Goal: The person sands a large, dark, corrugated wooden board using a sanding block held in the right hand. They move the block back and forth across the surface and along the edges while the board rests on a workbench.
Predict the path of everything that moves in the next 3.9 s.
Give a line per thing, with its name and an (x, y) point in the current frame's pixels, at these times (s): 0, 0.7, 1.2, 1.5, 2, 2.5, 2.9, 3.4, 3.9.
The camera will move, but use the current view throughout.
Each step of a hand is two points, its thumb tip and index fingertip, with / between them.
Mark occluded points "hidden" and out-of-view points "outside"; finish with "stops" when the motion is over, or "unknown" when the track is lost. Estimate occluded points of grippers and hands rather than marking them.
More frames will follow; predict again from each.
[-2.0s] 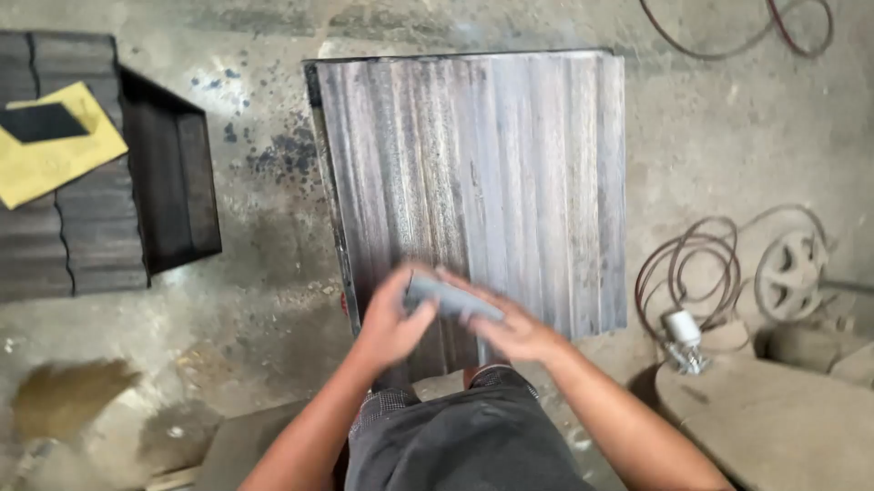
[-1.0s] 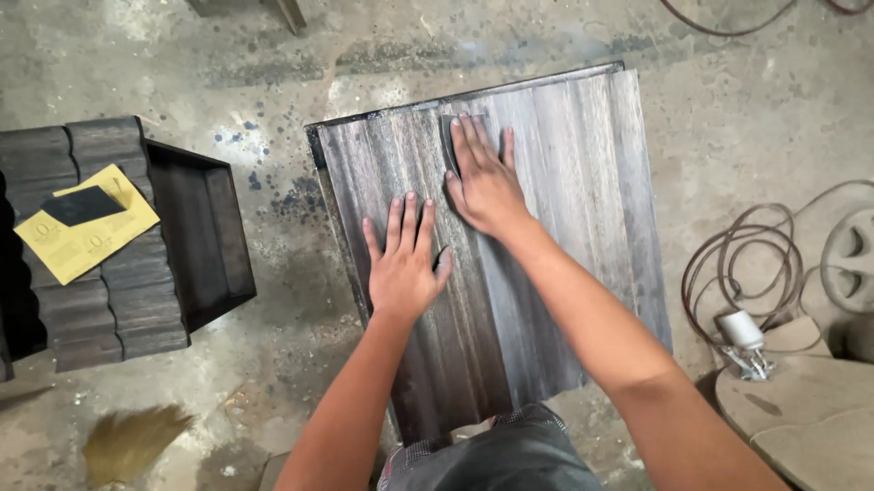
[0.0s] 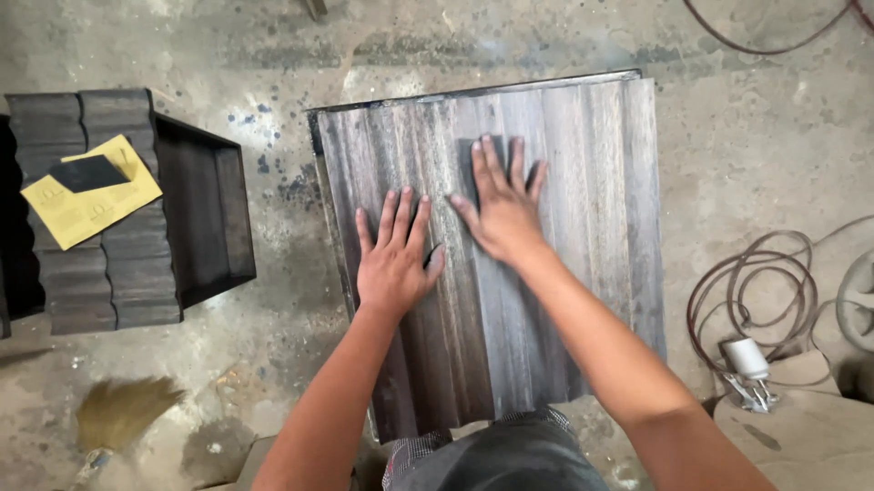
folded dark gray sandpaper: (483, 165) (476, 128) (472, 166) (464, 151) (461, 133) (467, 157) (479, 167) (487, 121) (488, 121)
right hand: (452, 200)/(475, 146) (438, 149)/(465, 103) (453, 194)/(467, 149) (447, 181)/(458, 133) (442, 160)/(454, 114) (432, 186)/(458, 136) (448, 194)/(469, 150) (460, 151)/(481, 108) (465, 144)/(484, 106)

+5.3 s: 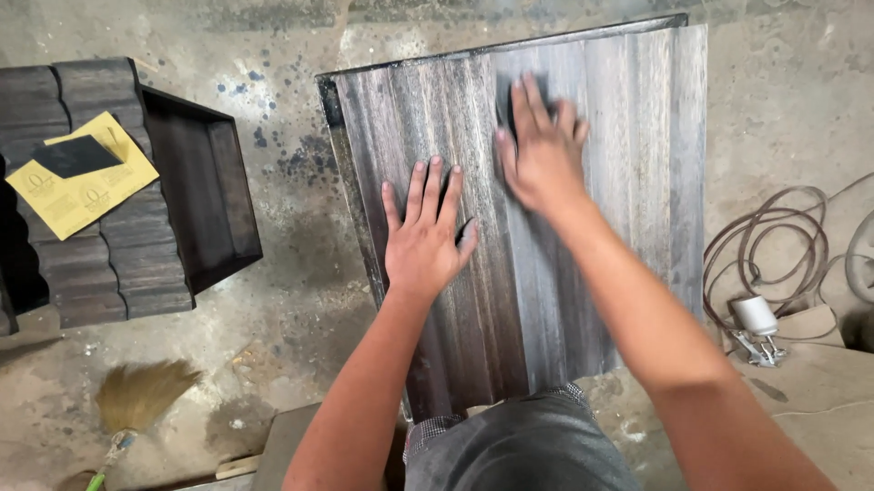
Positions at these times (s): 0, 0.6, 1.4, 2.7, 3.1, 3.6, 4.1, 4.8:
folded dark gray sandpaper: (522, 105) (522, 96) (520, 84) (506, 116) (503, 102) (507, 138) (590, 430) (508, 290)
left hand: (476, 221)/(458, 169) (478, 222)/(458, 168) (479, 222)/(460, 169) (476, 220)/(458, 166) (477, 221)/(458, 167) (478, 220)/(459, 166) (521, 315)/(530, 259) (511, 316)/(506, 267)
right hand: (500, 129)/(516, 81) (488, 118)/(516, 67) (486, 112)/(518, 59) (490, 147)/(503, 90) (478, 135)/(503, 76) (487, 169)/(507, 111) (605, 453)/(584, 430) (584, 165)/(601, 128)

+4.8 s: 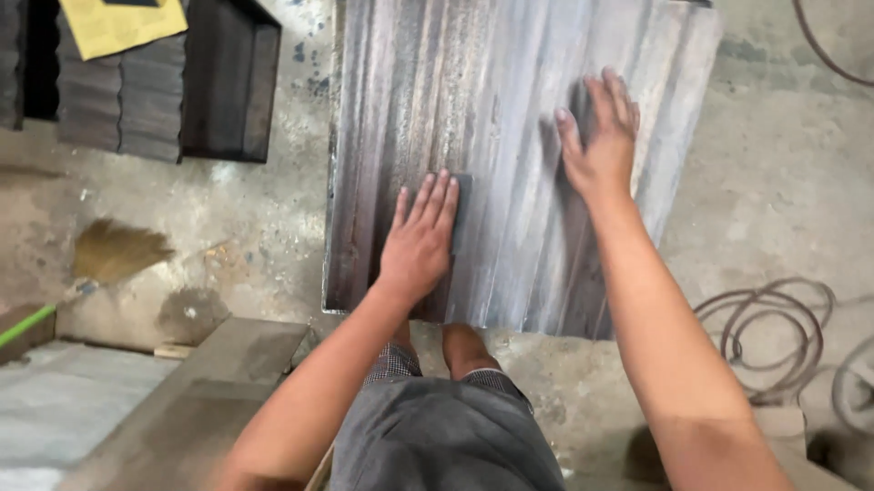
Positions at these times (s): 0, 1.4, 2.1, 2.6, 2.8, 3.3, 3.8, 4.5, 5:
folded dark gray sandpaper: (449, 207) (472, 86) (487, 0) outside (466, 18) outside (476, 38) outside (471, 13)
left hand: (445, 235)/(454, 183) (529, 147)/(478, 58) (555, 56)/outside (539, 49)/outside (536, 78)/outside (551, 38)/outside (539, 95)/(483, 8) (558, 43)/outside (544, 80)/outside
right hand: (560, 113)/(587, 80) (533, 116)/(570, 71) stops

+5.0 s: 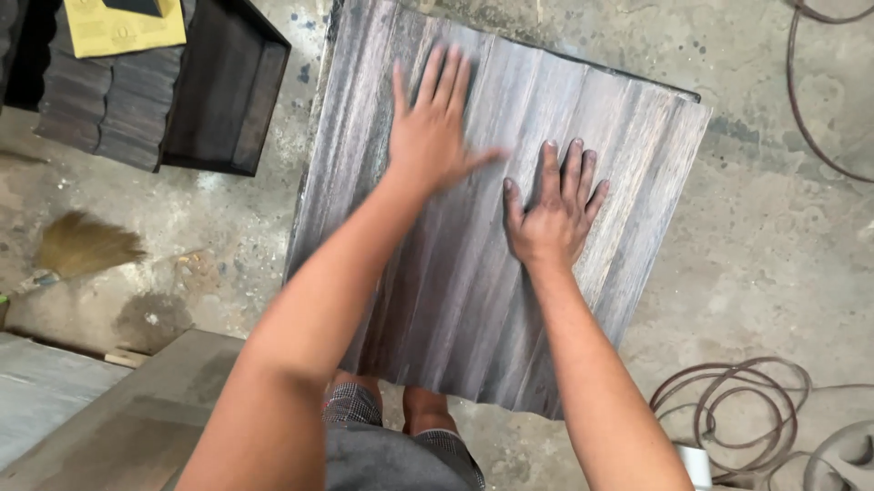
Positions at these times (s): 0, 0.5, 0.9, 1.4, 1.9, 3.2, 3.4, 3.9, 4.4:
folded dark gray sandpaper: (448, 78) (448, 51) (459, 58) (450, 83) (466, 53) (382, 338) (386, 330) (372, 362) (424, 160)
left hand: (516, 153)/(468, 56) (524, 110)/(470, 25) (527, 118)/(476, 27) (517, 153)/(469, 59) (536, 121)/(485, 23) (430, 393)/(406, 333) (456, 379)/(412, 309) (444, 408)/(397, 341) (484, 226)/(444, 147)

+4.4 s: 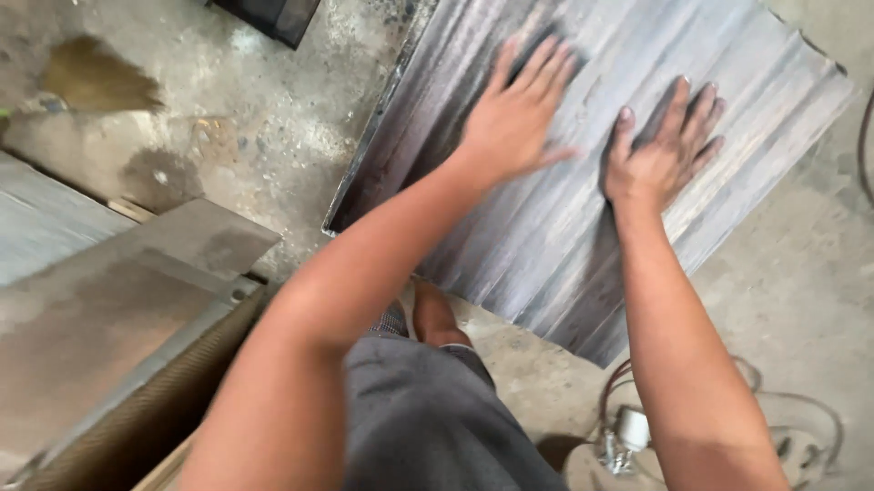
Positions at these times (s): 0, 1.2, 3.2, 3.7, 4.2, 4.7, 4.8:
folded dark gray sandpaper: (546, 65) (537, 102) hidden (436, 282) (450, 347) (443, 296) (447, 295)
left hand: (584, 155)/(573, 56) (566, 195)/(551, 100) unknown
right hand: (626, 111)/(683, 80) (621, 112)/(686, 78) (626, 110)/(682, 80) (578, 207)/(617, 155) (422, 354)/(451, 349) (423, 295)/(455, 283) (425, 298)/(454, 283)

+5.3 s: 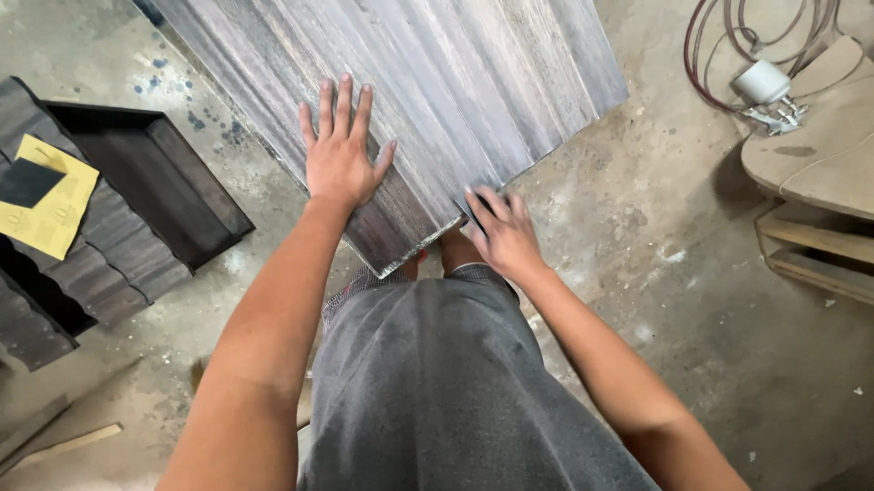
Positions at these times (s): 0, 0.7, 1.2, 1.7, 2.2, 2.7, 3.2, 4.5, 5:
folded dark gray sandpaper: (481, 206) (474, 205) (476, 206) (479, 201) (479, 211) (475, 204) (478, 208) outside outside
left hand: (396, 138)/(365, 82) (397, 137)/(365, 81) (396, 136)/(364, 81) (396, 137)/(365, 82) (397, 135)/(365, 80) (395, 135)/(365, 80) (394, 136)/(365, 80) (351, 113)/(308, 64) (352, 115)/(307, 64)
right hand: (469, 223)/(467, 189) (477, 231)/(465, 194) (476, 235)/(464, 195) (472, 225)/(467, 189) (478, 228)/(468, 193) (474, 225)/(464, 190) (473, 228)/(466, 192) (353, 32)/outside outside

